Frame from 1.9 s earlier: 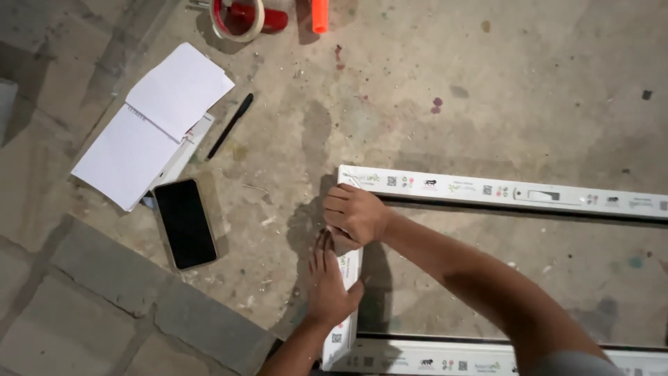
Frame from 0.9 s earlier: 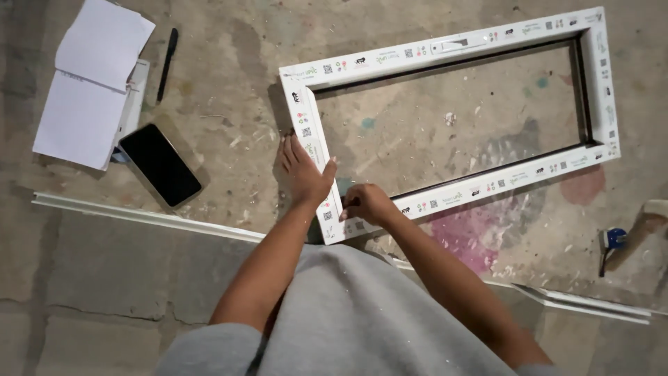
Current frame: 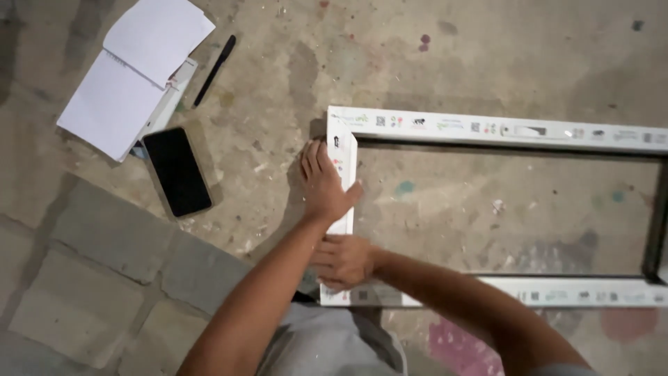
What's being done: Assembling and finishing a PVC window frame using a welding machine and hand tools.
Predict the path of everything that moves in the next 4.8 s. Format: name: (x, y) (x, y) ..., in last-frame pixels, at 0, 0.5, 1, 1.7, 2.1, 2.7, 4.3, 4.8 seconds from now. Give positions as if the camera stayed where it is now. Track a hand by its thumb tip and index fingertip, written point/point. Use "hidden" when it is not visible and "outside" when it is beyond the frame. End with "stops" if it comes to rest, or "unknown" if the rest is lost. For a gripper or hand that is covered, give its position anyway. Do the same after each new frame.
white PVC window frame: (506, 212) (506, 212) (506, 212) (506, 212) (506, 212) (506, 212) (586, 284) (592, 316)
short white PVC glazing bead: (350, 204) (348, 203) (353, 192) (381, 213) stops
red-handled screwdriver: outside outside outside outside outside (331, 69) (421, 283) (428, 270)
left hand: (357, 182)/(322, 142) (357, 173)/(324, 143) (353, 192)/(324, 149) (315, 154)/(276, 130) (293, 139)/(260, 116) (294, 136)/(263, 116) (418, 297)/(405, 284) (410, 292)/(414, 260)
right hand: (323, 280)/(308, 264) (331, 270)/(312, 252) (382, 285)/(385, 280) (357, 248)/(359, 242) (291, 41)/(292, 3) (336, 79)/(348, 71) outside outside

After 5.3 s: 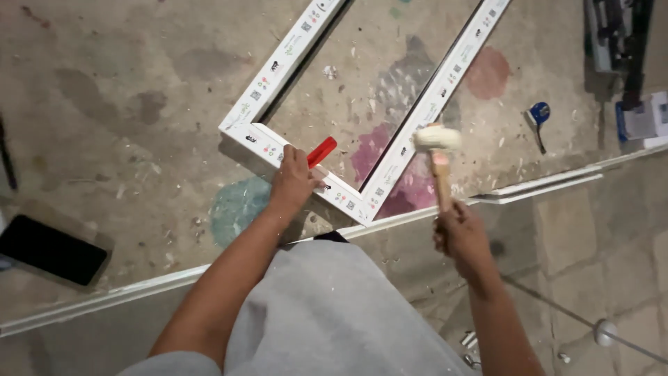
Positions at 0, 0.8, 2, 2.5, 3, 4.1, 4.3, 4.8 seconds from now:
short white PVC glazing bead: (308, 162) (308, 162) (292, 162) (294, 164) (294, 164) (298, 153) (307, 115) (166, 131)
red-handled screwdriver: (316, 158) (320, 160) (391, 228) (394, 217) (380, 221) (377, 218) (382, 213) (416, 210)
white mallet with wooden handle: (441, 175) (490, 134) (459, 150) stops
left hand: (326, 185)/(307, 160) (324, 186)/(308, 163) (359, 209)/(353, 193) (363, 208)/(352, 192) (361, 209)/(354, 190) (363, 174)/(356, 166) (382, 94)/(379, 79) (180, 74)/(158, 71)
right hand: (440, 214)/(438, 209) (461, 162)/(473, 149) (393, 244)/(396, 225) (405, 233)/(395, 215) (379, 250)/(382, 229) (373, 252)/(378, 224) (375, 239)/(384, 220) (423, 222)/(410, 216)

